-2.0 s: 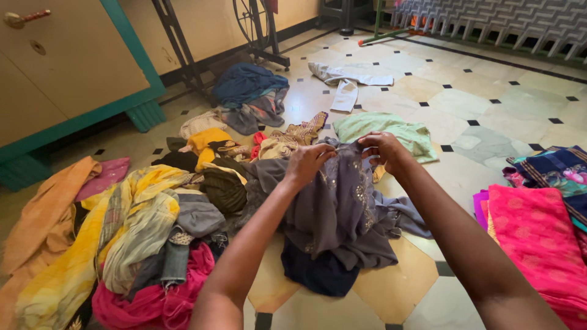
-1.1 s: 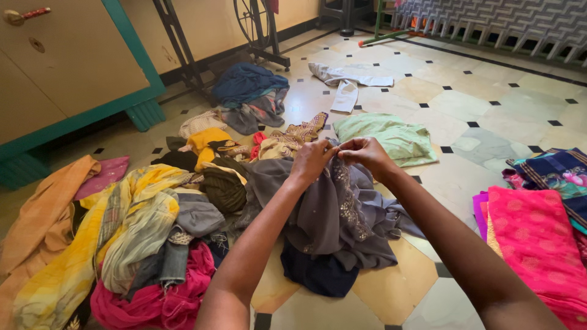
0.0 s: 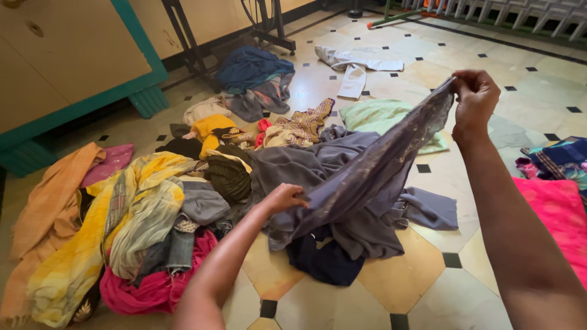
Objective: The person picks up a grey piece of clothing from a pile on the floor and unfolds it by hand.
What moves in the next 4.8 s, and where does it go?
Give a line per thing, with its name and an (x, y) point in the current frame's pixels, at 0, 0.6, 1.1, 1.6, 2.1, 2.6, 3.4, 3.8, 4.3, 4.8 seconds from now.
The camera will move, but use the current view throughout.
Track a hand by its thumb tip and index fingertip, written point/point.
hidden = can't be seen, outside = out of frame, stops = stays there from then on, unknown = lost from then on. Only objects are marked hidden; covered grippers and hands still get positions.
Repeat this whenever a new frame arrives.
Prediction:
grey sequined cloth: (353, 183) (357, 181) (356, 181) (347, 168) (355, 174) (350, 185) (343, 192) (345, 183) (351, 178) (354, 179)
left hand: (306, 206)/(303, 195) (312, 215)/(315, 211) (327, 213)/(322, 206) (269, 156)/(265, 155) (277, 161)/(274, 155) (309, 159)/(306, 158) (334, 175)/(333, 166) (310, 173)/(307, 169) (310, 180)/(311, 172) (330, 162)/(340, 135)
right hand: (455, 79)/(456, 76) (455, 59)/(458, 55) (457, 58)/(458, 56) (490, 73)/(492, 71) (502, 99)/(503, 95) (429, 118)/(428, 112) (376, 133)/(373, 132) (398, 105)/(393, 103) (416, 90)/(413, 86) (406, 97)/(403, 94)

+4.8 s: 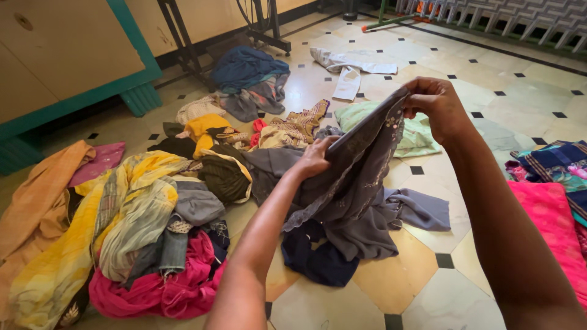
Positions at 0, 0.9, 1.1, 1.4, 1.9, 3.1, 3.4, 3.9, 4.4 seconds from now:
grey sequined cloth: (350, 182) (349, 182) (349, 181) (348, 181) (350, 180) (370, 107) (361, 160) (365, 186) (339, 194)
left hand: (326, 164)/(336, 137) (297, 207)/(297, 195) (304, 206)/(308, 199) (311, 209)/(313, 202) (321, 207)/(314, 197) (245, 51)/(237, 25) (279, 149)/(280, 149) (294, 151)/(291, 150) (339, 149)/(332, 147)
right hand: (405, 100)/(401, 98) (427, 86)/(420, 81) (433, 79)/(425, 75) (436, 78)/(429, 72) (439, 78)/(432, 72) (584, 32)/outside (493, 118)/(491, 111) (465, 123)/(460, 119) (347, 158)/(344, 156)

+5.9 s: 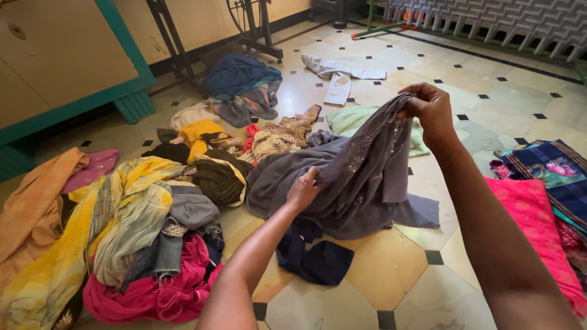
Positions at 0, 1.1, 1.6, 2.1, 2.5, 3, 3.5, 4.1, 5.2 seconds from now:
grey sequined cloth: (353, 183) (360, 179) (360, 179) (345, 188) (335, 196) (341, 194) (347, 183) (351, 179) (354, 177)
left hand: (325, 184)/(320, 174) (298, 156)/(295, 158) (288, 160)/(288, 158) (318, 145)/(310, 147) (340, 145)/(335, 144) (336, 165)/(328, 160) (298, 163)/(301, 162) (308, 204)/(305, 180) (330, 198)/(310, 183)
right hand: (407, 99)/(401, 93) (440, 89)/(436, 85) (461, 106)/(460, 105) (370, 141)/(364, 138) (347, 151)/(343, 144) (372, 136)/(366, 132) (400, 112)/(392, 105) (408, 98)/(401, 92) (412, 91)/(406, 85)

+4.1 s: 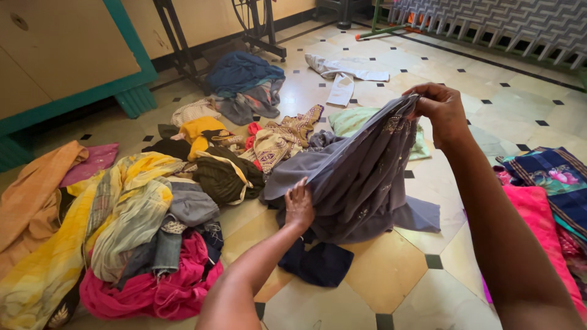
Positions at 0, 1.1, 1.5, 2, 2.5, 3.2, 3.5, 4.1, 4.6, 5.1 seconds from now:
grey sequined cloth: (353, 182) (357, 180) (358, 179) (353, 175) (358, 179) (360, 179) (361, 179) (360, 179) (353, 171) (359, 171)
left hand: (310, 206)/(307, 182) (331, 200)/(312, 185) (302, 174)/(296, 167) (285, 167)/(283, 166) (320, 183)/(312, 177) (326, 182)/(326, 179) (333, 183)/(332, 173) (335, 183)/(334, 178) (273, 128)/(270, 129) (326, 207)/(326, 203)
right hand: (414, 101)/(407, 95) (419, 95)/(412, 88) (418, 95)/(411, 88) (425, 89)/(419, 85) (424, 89)/(417, 84) (432, 89)/(425, 83) (427, 89)/(420, 84) (429, 88)/(421, 83) (446, 88)/(440, 82) (447, 74)/(441, 67)

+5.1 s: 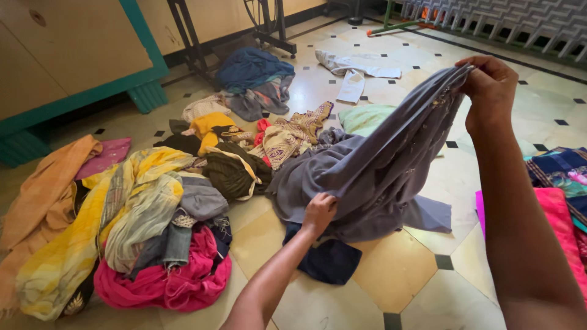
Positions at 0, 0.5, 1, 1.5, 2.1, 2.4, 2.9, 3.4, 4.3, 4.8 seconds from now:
grey sequined cloth: (371, 170) (374, 169) (379, 170) (382, 166) (380, 181) (361, 190) (357, 195) (364, 177) (366, 175) (372, 179)
left hand: (336, 204)/(336, 200) (346, 216)/(334, 195) (318, 199)/(315, 199) (297, 180)/(294, 179) (306, 161)/(305, 160) (345, 152)/(337, 150) (364, 140)/(357, 138) (321, 167)/(318, 159) (315, 165)/(309, 154) (329, 174)/(329, 161)
right hand: (468, 71)/(461, 64) (457, 69)/(453, 63) (478, 73)/(473, 64) (501, 72)/(494, 68) (487, 100)/(485, 93) (386, 143)/(381, 142) (365, 143)/(360, 143) (419, 104)/(408, 95) (427, 103)/(418, 93) (426, 104)/(418, 94)

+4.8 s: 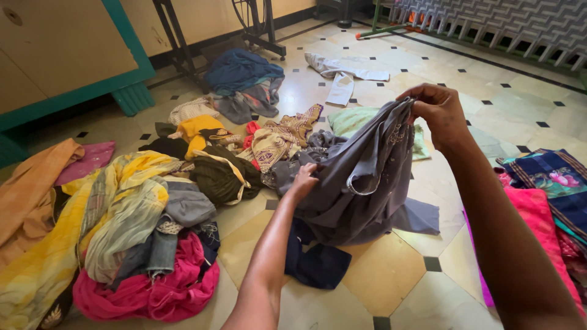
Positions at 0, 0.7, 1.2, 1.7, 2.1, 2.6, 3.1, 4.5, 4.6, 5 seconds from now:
grey sequined cloth: (358, 183) (364, 185) (364, 185) (363, 183) (363, 184) (355, 168) (369, 188) stops
left hand: (316, 179)/(316, 165) (331, 203)/(330, 199) (319, 204)/(317, 201) (337, 203)/(336, 199) (323, 194)/(321, 191) (283, 116)/(269, 108) (326, 201)/(325, 199) (354, 193)/(354, 190) (352, 195)/(353, 191) (333, 190)/(331, 187)
right hand: (410, 109)/(402, 99) (424, 102)/(416, 95) (426, 103)/(420, 96) (424, 103)/(417, 96) (423, 104)/(415, 97) (448, 91)/(444, 86) (457, 117)/(453, 112) (459, 121)/(454, 117) (460, 122)/(455, 118) (463, 119)/(459, 114)

